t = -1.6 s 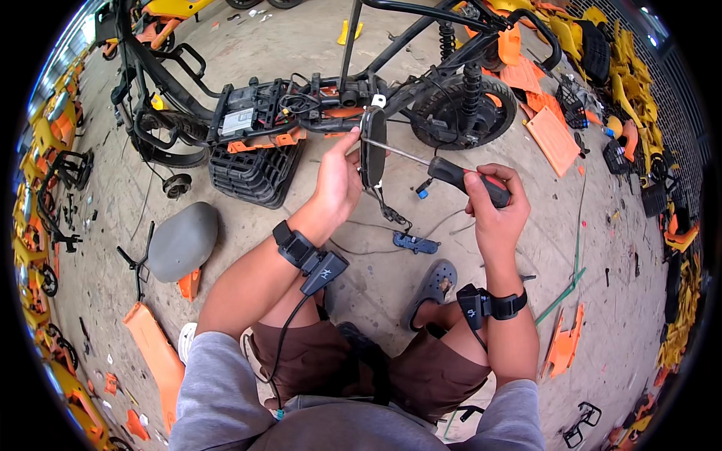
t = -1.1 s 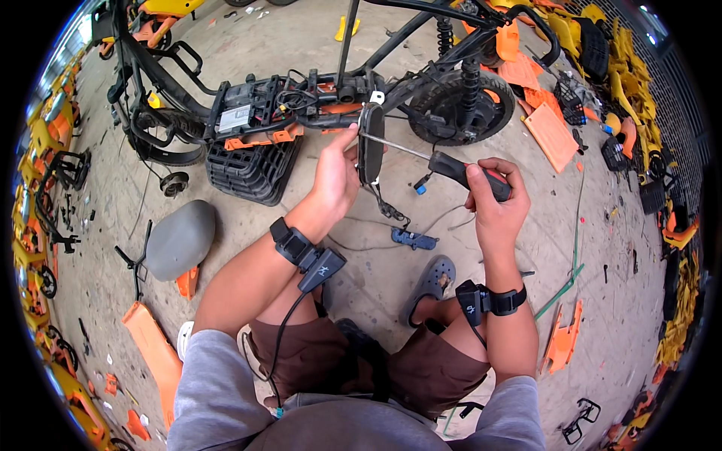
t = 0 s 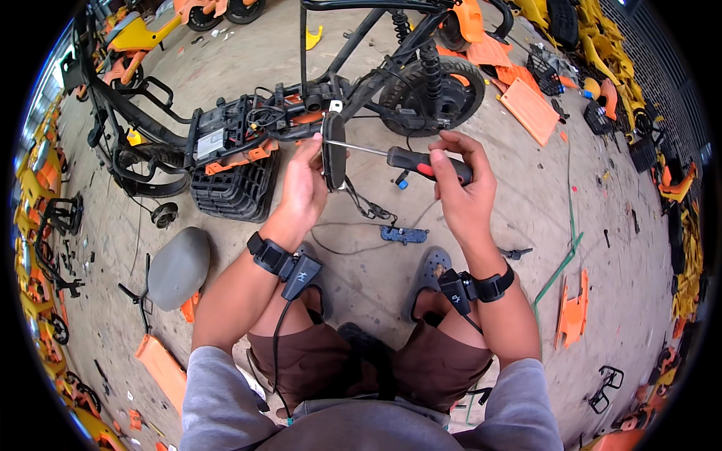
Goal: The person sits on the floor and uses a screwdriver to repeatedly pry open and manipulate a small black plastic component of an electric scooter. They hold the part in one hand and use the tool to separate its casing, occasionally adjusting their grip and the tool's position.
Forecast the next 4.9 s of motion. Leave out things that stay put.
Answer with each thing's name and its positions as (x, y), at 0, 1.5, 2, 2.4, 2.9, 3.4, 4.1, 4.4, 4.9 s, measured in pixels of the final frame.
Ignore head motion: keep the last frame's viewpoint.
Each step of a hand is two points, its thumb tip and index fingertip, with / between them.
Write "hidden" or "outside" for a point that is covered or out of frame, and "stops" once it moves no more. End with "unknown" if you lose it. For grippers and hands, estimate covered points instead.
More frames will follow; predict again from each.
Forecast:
black and red screwdriver: (406, 159) (414, 145) stops
right hand: (432, 155)/(441, 136) (452, 146)/(472, 111) (452, 150)/(468, 113) (469, 144)/(485, 114) (468, 142)/(480, 112) (471, 143)/(481, 115) (465, 146)/(479, 117) (460, 148)/(476, 116) (456, 157)/(475, 116)

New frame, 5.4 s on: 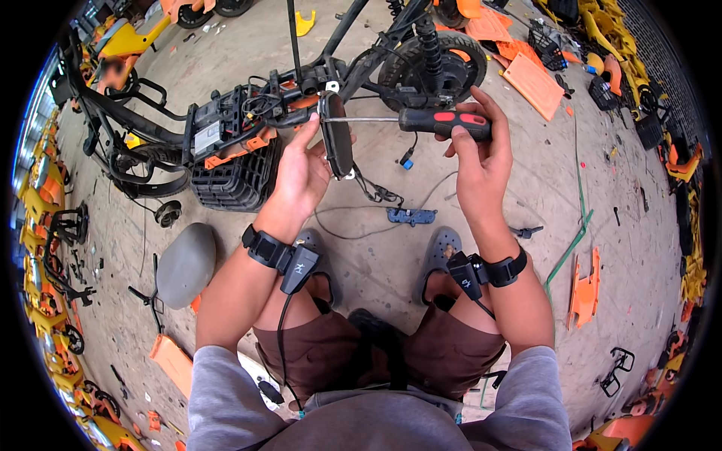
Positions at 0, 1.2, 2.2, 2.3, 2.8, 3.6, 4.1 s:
black oval scooter component with metal bracket: (336, 134) (334, 137) (373, 156) (369, 156) (366, 160) (361, 153) (360, 154)
black and red screwdriver: (412, 120) (418, 118) (399, 156) (393, 156) (388, 161) (432, 148) (431, 152)
left hand: (312, 115)/(337, 116) (314, 116)/(341, 121) (368, 141)/(374, 137) (366, 141)/(373, 136) (362, 143)/(369, 144) (350, 124)/(378, 138) (352, 125)/(375, 137)
right hand: (458, 129)/(473, 90) (456, 127)/(482, 94) (379, 155)/(388, 145) (377, 156)/(385, 147) (376, 161)/(383, 154) (417, 148)/(414, 137) (414, 151)/(414, 142)

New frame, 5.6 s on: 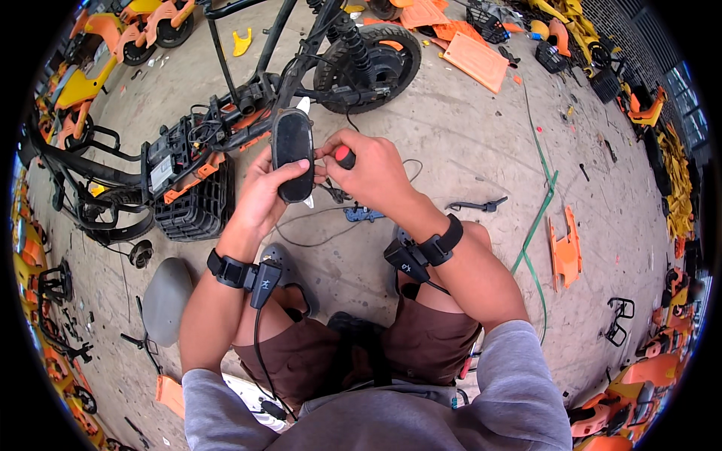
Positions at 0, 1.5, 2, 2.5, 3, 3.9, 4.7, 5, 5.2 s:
black oval scooter component with metal bracket: (293, 154) (296, 158) (294, 156) (287, 165) (291, 160) (274, 133) (286, 139) (277, 144) (279, 142)
black and red screwdriver: (344, 158) (344, 158) (345, 157) (339, 161) (349, 155) (352, 154) (330, 217) (348, 235) hidden
left hand: (305, 161)/(305, 142) (307, 166)/(308, 149) (305, 164)/(308, 145) (299, 170)/(301, 151) (303, 166)/(306, 150) (289, 151)/(286, 135) (294, 165)/(286, 152) (285, 165)/(280, 154) (287, 167)/(284, 157)
right hand: (329, 161)/(334, 154) (327, 162)/(336, 155) (326, 158)/(335, 157) (327, 164)/(331, 157) (331, 161)/(334, 154) (338, 158)/(337, 149) (327, 223)/(326, 219) (342, 239)/(343, 240) (353, 258)/(355, 260)

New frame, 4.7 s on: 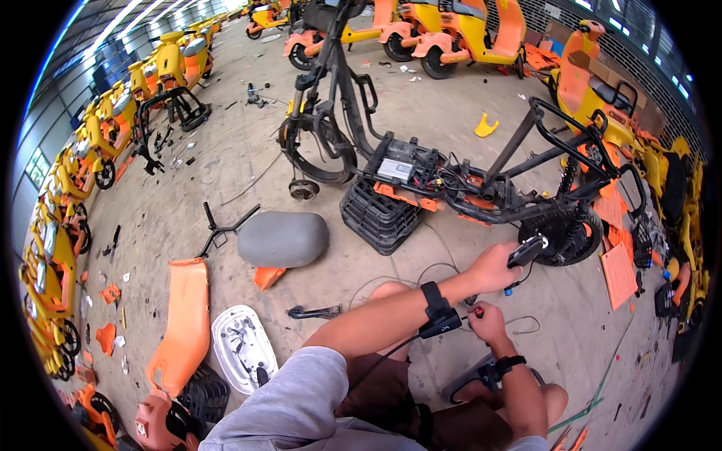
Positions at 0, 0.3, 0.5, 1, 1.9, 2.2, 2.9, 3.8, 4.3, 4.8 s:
black oval scooter component with metal bracket: (526, 250) (518, 248) (515, 246) (529, 268) (525, 265) (522, 263) (503, 252) stops
black and red screwdriver: (477, 312) (459, 332) hidden hidden hidden hidden (460, 341) (551, 297) (546, 291) (548, 291)
left hand: (518, 269)/(517, 257) (513, 264)/(512, 254) (508, 265)/(508, 256) (523, 283)/(526, 272) (521, 279)/(524, 264) (518, 278)/(520, 265) (520, 241)/(519, 254) (503, 231)/(512, 242) stops
right hand: (472, 315)/(472, 311) (452, 331)/(451, 332) (440, 349)/(439, 351) (434, 362)/(433, 362) (442, 357)/(443, 356) (440, 357)/(445, 356) (473, 325)/(475, 325) (583, 295)/(579, 299) (575, 296)/(576, 297) (572, 298)/(578, 300)

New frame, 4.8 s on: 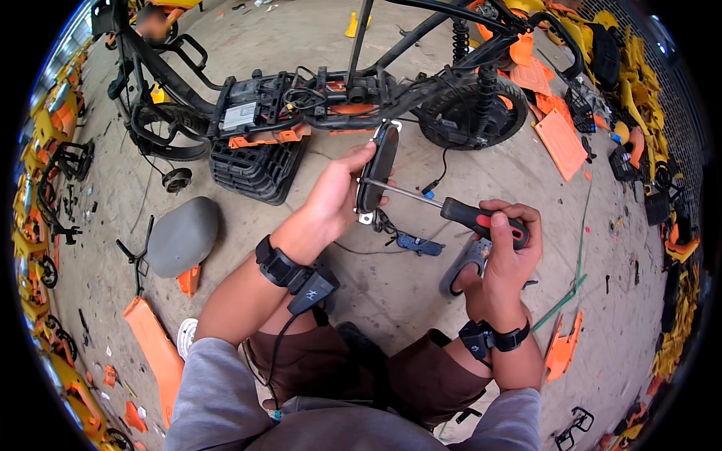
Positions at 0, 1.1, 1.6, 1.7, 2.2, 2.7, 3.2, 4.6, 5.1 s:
black and red screwdriver: (453, 210) (441, 216) (441, 212) (442, 212) (449, 210) (456, 208) (456, 209) (465, 209) (469, 208)
left hand: (368, 144)/(387, 153) (362, 144)/(376, 152) (365, 144)/(371, 147) (369, 145)/(373, 147) (375, 147)/(381, 148) (381, 144)/(387, 146) (378, 147)/(385, 150) (383, 152)/(390, 152) (384, 150)/(394, 159)
right hand: (495, 213)/(506, 211) (472, 225)/(489, 209) (472, 226)/(483, 205) (475, 223)/(484, 205) (487, 220)/(493, 199) (506, 220)/(517, 187) (507, 220)/(524, 185) (518, 215)/(531, 188) (528, 207)/(533, 188)

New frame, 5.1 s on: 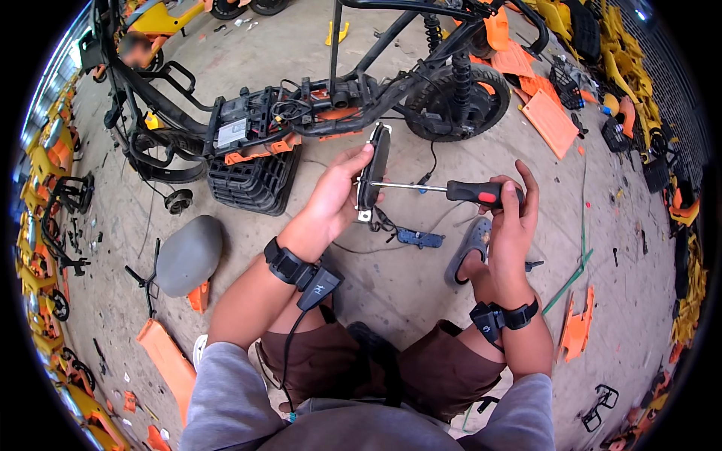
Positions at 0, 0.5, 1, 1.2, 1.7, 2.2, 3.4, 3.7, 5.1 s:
black oval scooter component with metal bracket: (373, 169) (385, 177) (391, 182) (386, 189) (389, 191) (395, 194) (409, 162) (419, 158) (380, 154)
black and red screwdriver: (455, 191) (453, 213) (418, 207) (411, 208) (414, 207) (423, 215) (457, 238) (460, 241) (474, 205)
left hand: (366, 146)/(378, 154) (387, 152)/(387, 157) (402, 165)/(394, 160) (400, 167)/(391, 162) (404, 176)/(394, 168) (413, 172)/(405, 171) (416, 164)/(409, 166) (422, 152)/(419, 161) (361, 139)/(393, 139)
right hand: (511, 180)/(516, 163) (434, 207)/(441, 191) (398, 202)/(403, 191) (393, 203)/(398, 194) (392, 208)/(400, 199) (404, 220)/(411, 212) (417, 269)/(420, 265) (459, 211)/(464, 208) (553, 200)/(533, 192)

